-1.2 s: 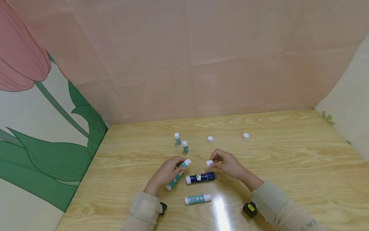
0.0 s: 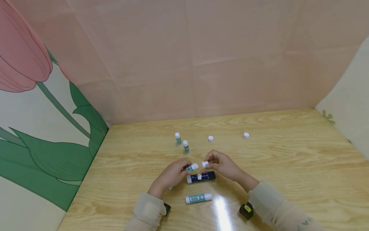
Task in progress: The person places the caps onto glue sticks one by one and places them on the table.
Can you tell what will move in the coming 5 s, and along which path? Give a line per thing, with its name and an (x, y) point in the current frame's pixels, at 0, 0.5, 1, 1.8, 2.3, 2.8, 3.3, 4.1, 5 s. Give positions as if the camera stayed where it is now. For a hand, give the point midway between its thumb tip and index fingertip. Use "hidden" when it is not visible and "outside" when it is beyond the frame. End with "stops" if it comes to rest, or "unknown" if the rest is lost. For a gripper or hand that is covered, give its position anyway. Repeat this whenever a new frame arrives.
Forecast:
green and white glue stick: (191, 168) (194, 170) (195, 172) (195, 175) (196, 175) (196, 175) (196, 180) (194, 188) (192, 190)
white glue stick cap: (205, 164) (204, 167) (203, 169) (203, 172) (203, 172) (202, 174) (205, 179) (203, 188) (200, 189)
left hand: (202, 169) (204, 172) (206, 174) (207, 176) (208, 176) (208, 176) (209, 181) (207, 189) (203, 191)
right hand: (214, 164) (213, 167) (213, 169) (213, 171) (213, 172) (212, 173) (218, 162) (233, 163) (241, 159)

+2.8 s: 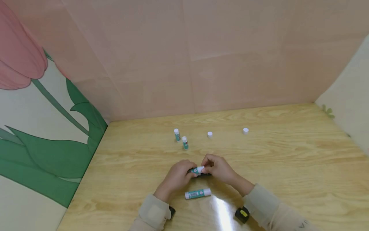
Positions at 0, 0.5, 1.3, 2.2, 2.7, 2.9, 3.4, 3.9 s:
green and white glue stick: (195, 171) (195, 176) (193, 184) (191, 185) stops
white glue stick cap: (201, 169) (204, 174) (202, 183) (199, 185) stops
left hand: (207, 172) (209, 177) (206, 184) (203, 186) (203, 184) (203, 179) (197, 167) (192, 156)
right hand: (211, 169) (218, 158) (232, 159) (240, 155) (244, 152) (246, 151) (249, 145) (249, 140)

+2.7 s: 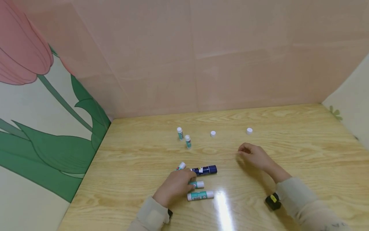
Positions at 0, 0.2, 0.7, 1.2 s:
left hand: (205, 183) (205, 179) (199, 167) (194, 155)
right hand: (248, 152) (250, 151) (253, 145) (253, 140)

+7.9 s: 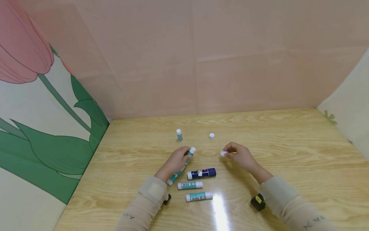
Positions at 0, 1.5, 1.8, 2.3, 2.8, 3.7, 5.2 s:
green and white glue stick: (190, 154) (196, 159) (197, 160) (198, 161) stops
white glue stick cap: (224, 153) (214, 156) (212, 157) (211, 157) (209, 158) (207, 160) (204, 161)
left hand: (202, 153) (207, 159) (209, 160) (210, 160) stops
right hand: (234, 153) (224, 156) (223, 156) (221, 156) (219, 157) (217, 159) (214, 159)

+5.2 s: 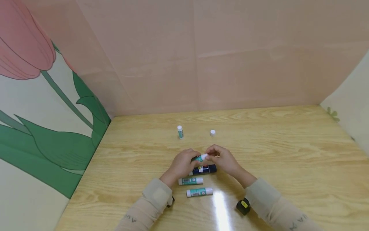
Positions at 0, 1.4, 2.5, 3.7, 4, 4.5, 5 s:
green and white glue stick: (198, 159) (181, 172) (179, 178) (181, 177) (179, 179) stops
white glue stick cap: (205, 157) (184, 166) (184, 173) stops
left hand: (210, 159) (192, 173) (190, 180) (191, 175) (191, 171) (189, 164) (189, 157)
right hand: (215, 155) (236, 155) (235, 157) (233, 155) (232, 155) (231, 153) (230, 150)

